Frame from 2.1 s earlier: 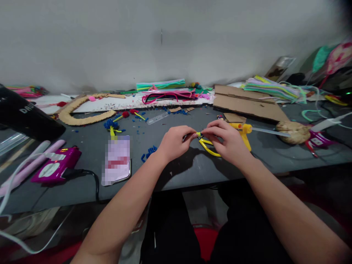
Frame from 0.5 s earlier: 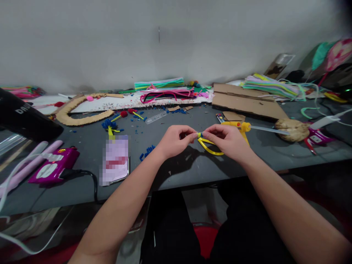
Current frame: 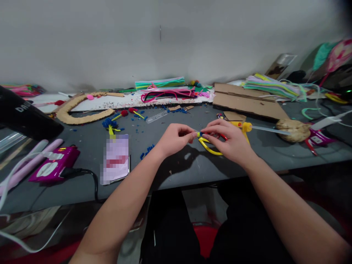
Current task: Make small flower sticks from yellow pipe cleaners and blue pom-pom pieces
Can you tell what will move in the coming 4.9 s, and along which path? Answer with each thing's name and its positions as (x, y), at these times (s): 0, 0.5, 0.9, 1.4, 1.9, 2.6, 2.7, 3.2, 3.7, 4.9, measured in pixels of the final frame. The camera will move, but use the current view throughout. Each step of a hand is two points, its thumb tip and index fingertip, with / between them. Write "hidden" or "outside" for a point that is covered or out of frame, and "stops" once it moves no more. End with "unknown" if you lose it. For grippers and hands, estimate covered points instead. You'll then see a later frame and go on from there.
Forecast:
yellow pipe cleaner stick with blue tip: (198, 134) (198, 136) (197, 135) (143, 95) (164, 104) (167, 107) (167, 107) (166, 106) (165, 106) (176, 118)
left hand: (200, 135)/(198, 138) (199, 136)/(198, 140) (199, 134)/(196, 140) (142, 94)/(153, 104) (164, 105)/(167, 111) (167, 109)/(169, 113) (167, 109)/(169, 113) (165, 109)/(168, 113) (165, 108)/(167, 113) (184, 125)/(179, 125)
right hand: (206, 136)/(201, 133) (206, 136)/(200, 137) (220, 120)/(217, 127) (182, 153)/(182, 154) (162, 148)/(163, 152) (153, 158)/(148, 156) (154, 158)/(149, 157) (160, 150)/(157, 151) (160, 150)/(156, 148) (182, 125)/(182, 130)

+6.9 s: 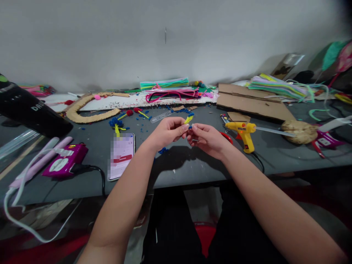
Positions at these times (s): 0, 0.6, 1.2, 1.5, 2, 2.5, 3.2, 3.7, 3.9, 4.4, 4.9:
left hand: (192, 127)/(185, 134) (192, 127)/(184, 133) (193, 129)/(186, 132) (193, 127)/(186, 132) (193, 127)/(185, 132) (193, 128)/(187, 132) (193, 124)/(187, 130) (193, 120)/(190, 126) (193, 120)/(189, 126) (193, 121)/(189, 130) (197, 123)/(191, 131)

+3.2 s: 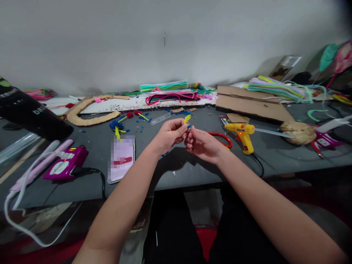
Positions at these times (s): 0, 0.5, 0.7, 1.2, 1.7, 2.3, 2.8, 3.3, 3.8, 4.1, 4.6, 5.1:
right hand: (191, 128)/(187, 136) (192, 124)/(191, 132) (192, 125)/(190, 130) (191, 125)/(189, 131) (193, 125)/(191, 132) (193, 124)/(192, 128) (192, 124)/(191, 128) (192, 125)/(190, 130) (192, 124)/(191, 128) (191, 125)/(192, 129) (190, 127)/(192, 131) (188, 127)/(190, 133)

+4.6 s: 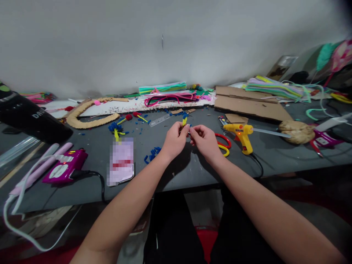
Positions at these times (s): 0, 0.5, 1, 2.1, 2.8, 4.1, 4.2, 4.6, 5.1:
yellow pipe cleaner stick with blue tip: (184, 122) (184, 121) (183, 121) (185, 121) (188, 123) (192, 126) (191, 125) (185, 120) (181, 117)
left hand: (190, 126)/(187, 132) (187, 126)/(185, 132) (190, 123)/(185, 133) (192, 125)/(189, 136) (197, 127)/(191, 138) (197, 131)/(191, 138) (197, 131)/(190, 138) (192, 125)/(187, 132) (188, 122)/(184, 128)
right hand: (189, 128)/(191, 132) (187, 129)/(189, 134) (187, 127)/(188, 138) (192, 129)/(191, 133) (201, 135)/(202, 138) (207, 136)/(204, 151) (210, 133)/(198, 147) (202, 141)/(196, 147) (201, 141)/(203, 147)

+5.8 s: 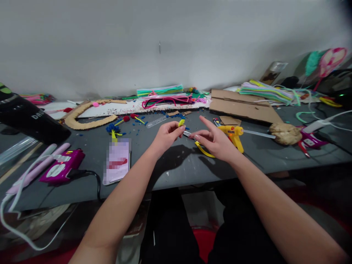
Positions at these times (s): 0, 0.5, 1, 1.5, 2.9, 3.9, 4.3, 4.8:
yellow pipe cleaner stick with blue tip: (181, 123) (178, 121) (182, 125) (182, 125) (180, 125) (172, 121) (161, 117) (165, 117)
left hand: (187, 127)/(182, 134) (184, 125)/(179, 131) (190, 129)/(188, 131) (192, 127)/(189, 132) (191, 127)/(185, 133) (183, 122)/(186, 133) (172, 115)/(169, 123) (177, 118)/(174, 124)
right hand: (195, 137)/(190, 131) (232, 112)/(197, 121) (195, 184)/(177, 161) (202, 176)/(178, 142) (184, 158)/(185, 126) (182, 140)/(182, 138) (191, 149)/(189, 155) (231, 210)/(240, 212)

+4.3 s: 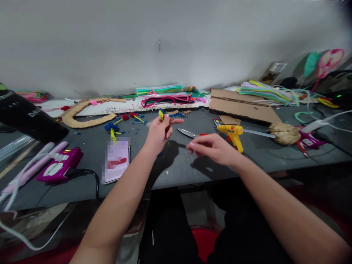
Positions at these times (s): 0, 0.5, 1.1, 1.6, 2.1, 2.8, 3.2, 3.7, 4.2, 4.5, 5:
yellow pipe cleaner stick with blue tip: (161, 115) (166, 116) (181, 122) (182, 124) (182, 124) (185, 124) (186, 125) (188, 129) stops
yellow hot glue gun: (233, 133) (233, 133) (233, 133) (233, 133) (233, 133) (233, 133) (233, 133) (233, 133) (233, 133) (233, 130) (221, 136)
left hand: (172, 114)/(169, 122) (177, 117)/(174, 122) (190, 125)/(186, 132) (193, 128)/(187, 135) (192, 129)/(187, 135) (189, 125)/(189, 132) (188, 125)/(186, 131) (188, 127)/(190, 133) (191, 132)/(191, 134) (193, 133)/(192, 136) (189, 134)/(188, 136)
right hand: (191, 148)/(189, 154) (231, 209)/(239, 211) (215, 148)/(208, 144) (192, 130)/(192, 132) (189, 129)/(191, 131) (195, 129)/(197, 130) (196, 138)/(200, 138) (232, 163)/(226, 161) (227, 141)/(230, 139) (223, 132)/(224, 133) (210, 141)/(206, 135)

